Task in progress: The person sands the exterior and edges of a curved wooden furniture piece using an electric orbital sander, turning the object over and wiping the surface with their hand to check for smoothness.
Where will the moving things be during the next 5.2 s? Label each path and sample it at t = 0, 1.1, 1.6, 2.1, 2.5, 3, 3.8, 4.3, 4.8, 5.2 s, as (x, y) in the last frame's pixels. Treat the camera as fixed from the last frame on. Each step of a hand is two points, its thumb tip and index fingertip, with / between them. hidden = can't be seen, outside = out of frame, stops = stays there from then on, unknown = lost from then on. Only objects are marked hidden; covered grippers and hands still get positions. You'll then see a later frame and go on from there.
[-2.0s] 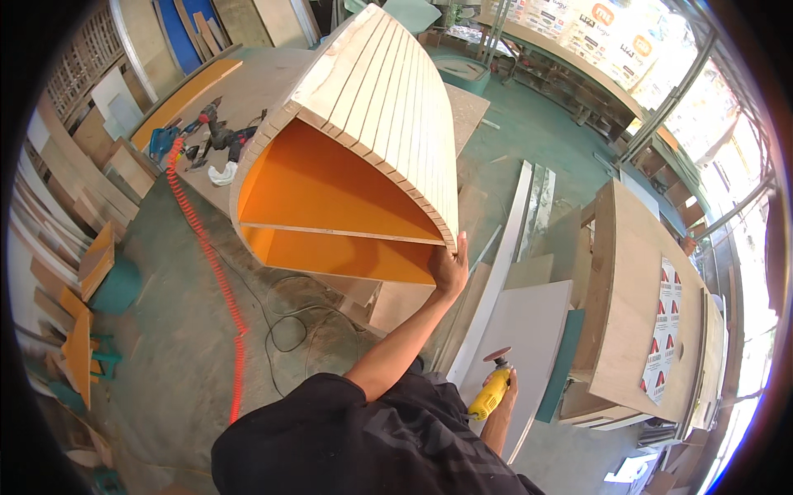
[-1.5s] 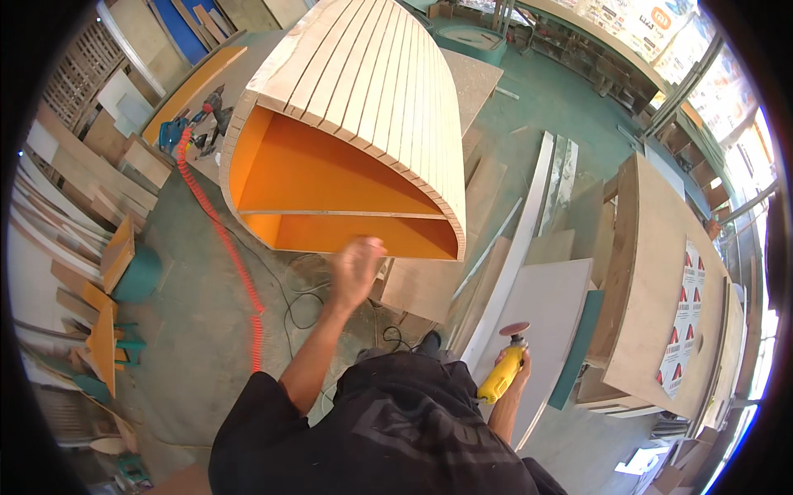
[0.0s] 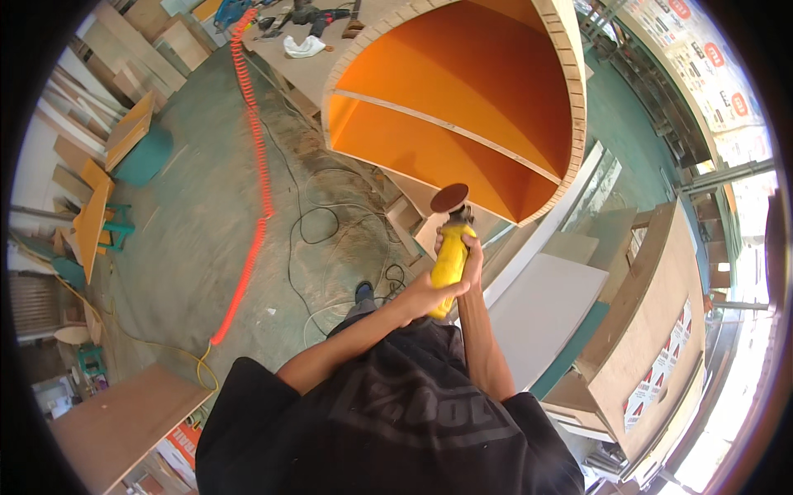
yellow electric disc sander: (451, 256) (432, 150) (437, 167) stops
left hand: (461, 285)/(453, 285) (431, 174)/(415, 162) unknown
right hand: (468, 235)/(445, 226) (557, 310)/(554, 298) unknown

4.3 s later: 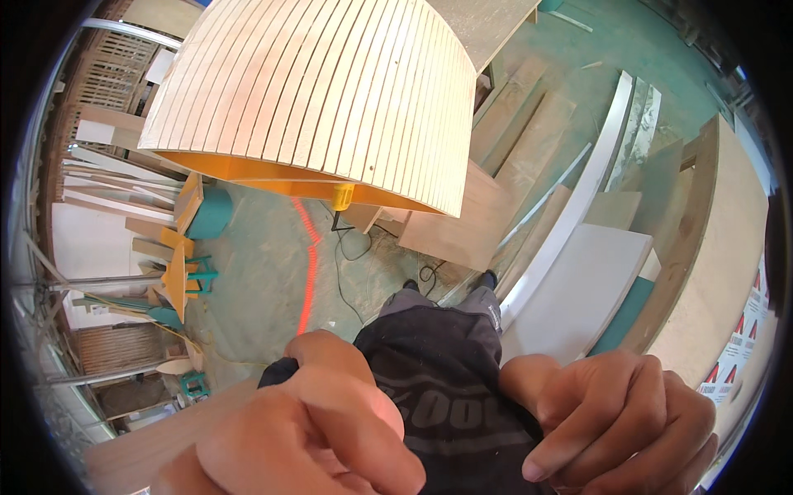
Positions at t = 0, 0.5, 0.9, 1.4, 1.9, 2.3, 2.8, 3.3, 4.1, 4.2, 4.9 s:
left hand: outside outside outside (168, 445)/(174, 458) (154, 458)/(165, 478) (199, 455)/(169, 440) (245, 483)/(231, 483) (185, 475)/(193, 488) (151, 339)/(172, 310) (158, 271)/(180, 247) (194, 130)/(199, 137)
right hand: outside outside outside outside outside (251, 469)/(272, 484) outside outside outside/(357, 484) (438, 203)/(430, 100) (458, 166)/(453, 184)

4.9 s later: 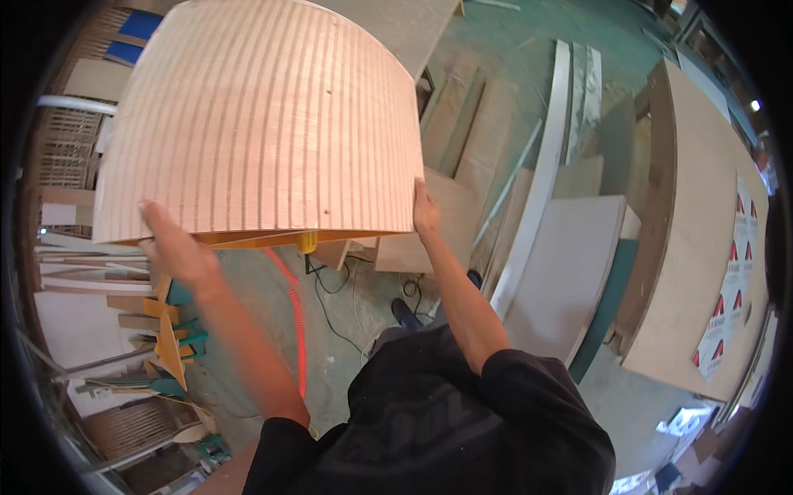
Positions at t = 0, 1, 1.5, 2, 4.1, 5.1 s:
curved slatted wooden cabinet with orange interior: (273, 130) (259, 143) stops
left hand: (149, 198)/(156, 202) outside outside (129, 462)/(128, 463) (170, 453)/(195, 461) (174, 259)/(188, 257)
right hand: (421, 178)/(419, 196) outside outside outside (185, 421)/(194, 400) (102, 206)/(114, 144)

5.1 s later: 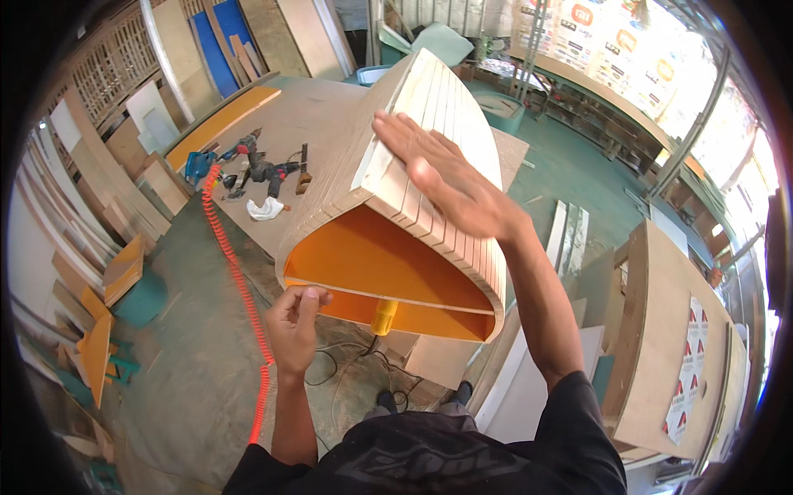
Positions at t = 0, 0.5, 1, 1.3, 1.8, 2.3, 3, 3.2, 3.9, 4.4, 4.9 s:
curved slatted wooden cabinet with orange interior: (396, 208) (396, 208) (396, 208) (389, 204) (387, 215) (397, 225) (400, 249) stops
left hand: (308, 288)/(321, 294) (317, 341)/(329, 345) (342, 248)/(292, 237) (416, 219)/(347, 216) (392, 212)/(327, 210) (298, 213)/(265, 211) (427, 243)/(401, 200) (470, 282)/(467, 240) (435, 366)/(450, 341) (423, 387)/(430, 368) (396, 423)/(388, 427)
right hand: (412, 170)/(386, 121) (411, 73)/(417, 53) (433, 226)/(415, 163) (486, 187)/(487, 179) (490, 189)/(480, 193) (503, 231)/(503, 223) (463, 315)/(469, 310) (460, 324)/(465, 318) (462, 340)/(455, 344) (465, 347)/(465, 348) (458, 359)/(458, 360)

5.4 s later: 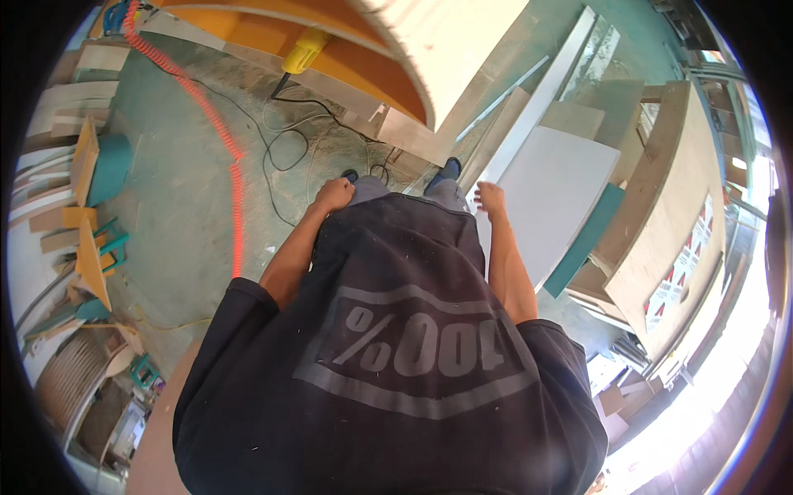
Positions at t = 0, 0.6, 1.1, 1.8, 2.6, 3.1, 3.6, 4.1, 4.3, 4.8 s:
curved slatted wooden cabinet with orange interior: (372, 43) (372, 43) (372, 43) (372, 43) (372, 43) (372, 43) (372, 43) outside outside outside
yellow electric disc sander: (306, 49) (306, 49) (333, 18) (261, 181) (334, 229) (432, 239) (453, 269) (467, 260) (477, 250) (510, 236)
left hand: (353, 187)/(350, 188) (302, 65)/(287, 65) (346, 48)/(326, 29) (270, 213)/(271, 194) (316, 266)/(322, 231) (369, 248)/(379, 213) unknown
right hand: (475, 181)/(474, 183) (411, 221)/(414, 222) (422, 245)/(420, 243) (291, 196)/(312, 174) (381, 221)/(369, 187) (497, 238)/(468, 205) (500, 276)/(476, 255) (515, 263)/(492, 243) (524, 250)/(503, 232) (555, 229)/(532, 216)

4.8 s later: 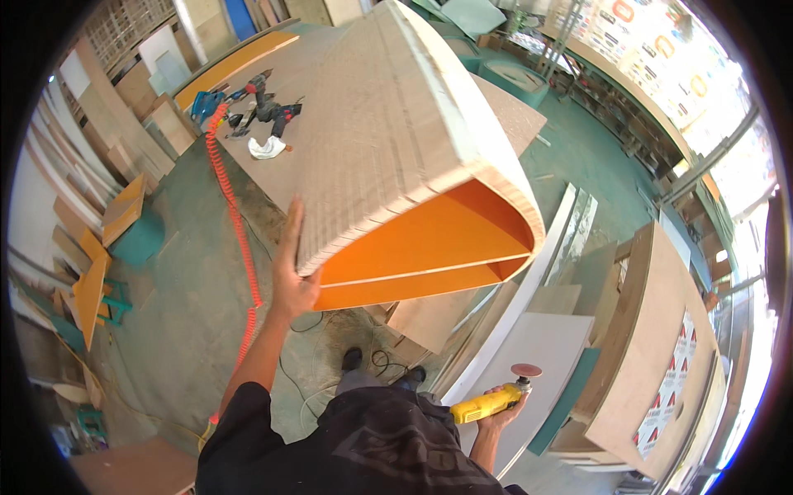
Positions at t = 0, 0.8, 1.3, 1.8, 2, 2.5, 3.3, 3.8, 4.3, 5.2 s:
curved slatted wooden cabinet with orange interior: (409, 167) (459, 167) (449, 164) (470, 190) (455, 182) (445, 179) (436, 178) (433, 183) stops
yellow electric disc sander: (492, 402) (495, 408) (462, 440) (361, 458) (343, 453) (357, 296) (313, 59) (312, 53) (313, 49) (307, 47)
left hand: (324, 254)/(299, 202) (492, 279)/(451, 221) (370, 3)/(377, 8) (454, 6)/(469, 18) (430, 2)/(443, 14) (370, 2)/(402, 15) (394, 38)/(417, 37) stops
right hand: (530, 394)/(511, 386) (530, 400)/(513, 392) (495, 449)/(489, 426) (388, 494)/(394, 465) outside/(383, 464) (365, 251)/(485, 292) (320, 29)/(362, 8) (320, 22)/(362, 2) (322, 16)/outside (317, 15)/outside

